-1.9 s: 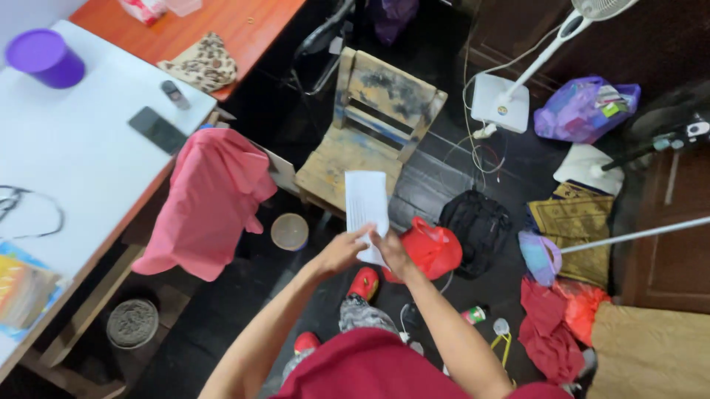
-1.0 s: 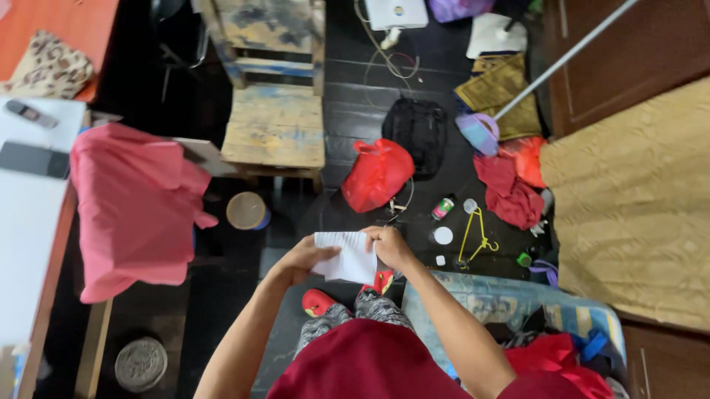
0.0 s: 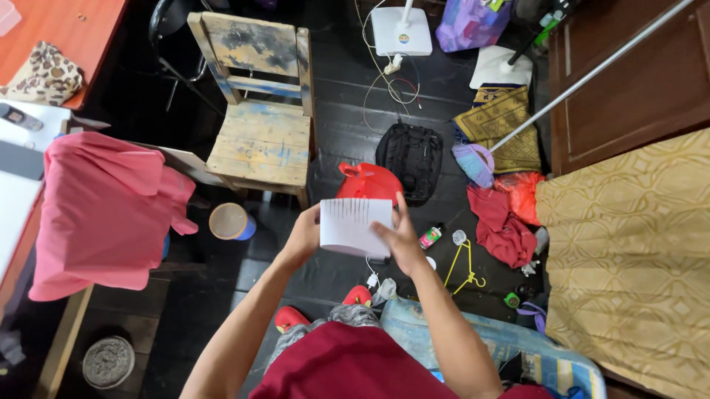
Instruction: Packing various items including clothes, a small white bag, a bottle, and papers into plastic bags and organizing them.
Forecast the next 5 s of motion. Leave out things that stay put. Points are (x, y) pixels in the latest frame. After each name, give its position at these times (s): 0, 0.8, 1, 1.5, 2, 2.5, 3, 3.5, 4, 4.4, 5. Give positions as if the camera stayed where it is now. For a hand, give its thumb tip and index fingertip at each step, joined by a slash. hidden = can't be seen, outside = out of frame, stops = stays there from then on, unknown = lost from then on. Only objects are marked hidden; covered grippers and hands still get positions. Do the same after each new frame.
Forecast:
white printed paper: (355, 226) (369, 203) (371, 208) (366, 209) (372, 223) (338, 216) (279, 230) (339, 192) (375, 172) (392, 158) (416, 140)
left hand: (339, 219)/(343, 212) (359, 194)/(352, 186) (351, 185)/(343, 181) (363, 181)/(362, 170) (362, 198)/(359, 193) (323, 214)/(326, 203) (260, 209)/(272, 209) (326, 186)/(322, 184) (364, 166)/(361, 166) (383, 154)/(383, 151) (410, 134)/(412, 143)
right hand: (371, 230)/(393, 192) (390, 197)/(386, 181) (409, 191)/(397, 174) (370, 215)/(367, 209) (381, 190)/(368, 197) (347, 217)/(341, 216) (307, 230)/(300, 234) (350, 192)/(351, 182) (383, 181)/(374, 165) (396, 159)/(392, 153) (422, 133)/(418, 137)

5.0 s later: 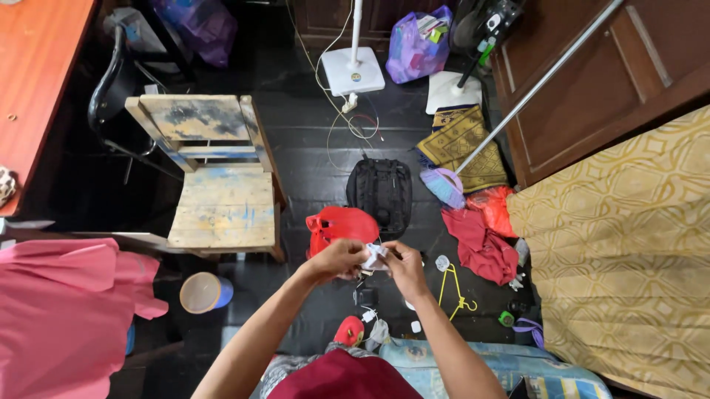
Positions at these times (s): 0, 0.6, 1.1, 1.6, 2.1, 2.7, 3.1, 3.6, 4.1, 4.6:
white printed paper: (375, 257) (382, 244) (382, 241) (387, 244) (373, 238) hidden hidden hidden hidden hidden
red plastic bag: (341, 226) (341, 226) (341, 226) (335, 238) (332, 240) (321, 320) (309, 342) (264, 242) (251, 161) (266, 168)
left hand: (368, 252)/(371, 259) (336, 233)/(325, 233) (311, 253)/(306, 254) (319, 228)/(321, 222) (315, 239)/(321, 235) (217, 360)/(221, 346) (156, 375)/(159, 362) (115, 212)/(118, 195) (145, 97)/(141, 93) (183, 129)/(175, 129)
right hand: (380, 250)/(377, 253) (380, 241)/(386, 236) (372, 237)/(378, 245) (380, 236)/(382, 240) (366, 235)/(371, 236) (330, 316)/(323, 293) (337, 380)/(357, 368) (259, 201)/(278, 203) (231, 103)/(245, 105) (253, 112)/(254, 104)

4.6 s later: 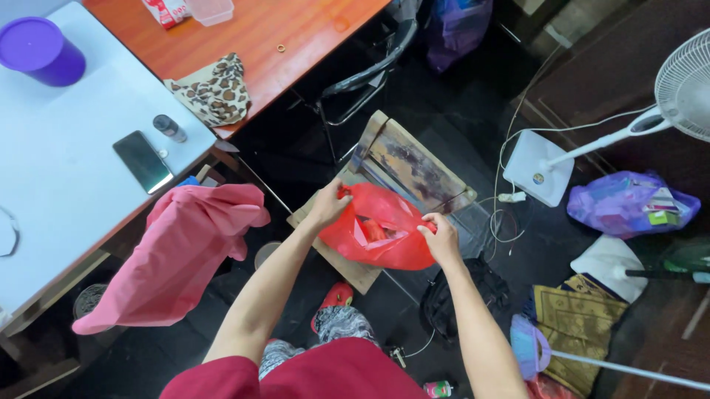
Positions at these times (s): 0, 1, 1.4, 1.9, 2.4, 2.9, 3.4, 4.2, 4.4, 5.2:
red plastic bag: (379, 228) (347, 238) stops
pink garment: (177, 255) (175, 232) (177, 227) (200, 250) (257, 318) (253, 351) outside outside outside outside
blue garment: hidden (179, 168) (179, 168) (179, 168) (182, 220) (118, 248) (165, 358) outside outside outside
left hand: (351, 195)/(344, 188) (84, 304)/(65, 291) (28, 311)/(29, 307) (35, 353)/(34, 322) (117, 294)/(94, 268) (40, 318)/(42, 312) outside outside outside outside
right hand: (420, 225)/(426, 218) (211, 217)/(206, 195) (176, 192)/(180, 186) (166, 222)/(159, 216) (241, 338)/(239, 327) (236, 379)/(238, 368) outside/(164, 394) outside outside outside

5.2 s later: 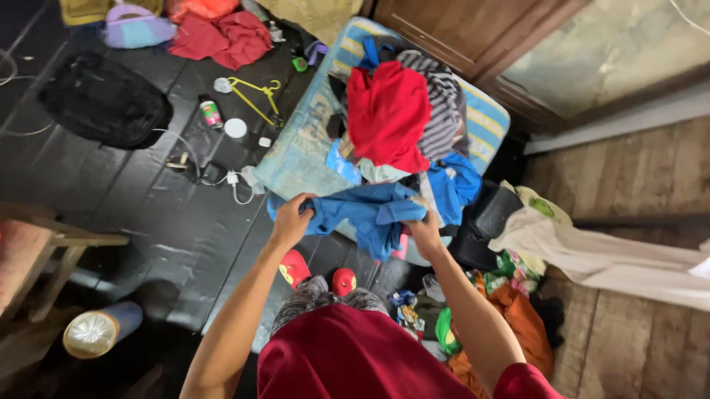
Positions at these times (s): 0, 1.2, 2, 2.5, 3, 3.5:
pink garment: (399, 246) (202, 141) (164, 258) hidden hidden hidden
blue garment: (355, 214) (197, 121) (197, 121) hidden hidden hidden
left hand: (310, 210)/(315, 196) (135, 193)/(138, 195) outside outside outside outside
right hand: (398, 215)/(402, 201) (229, 123)/(225, 123) outside outside outside outside

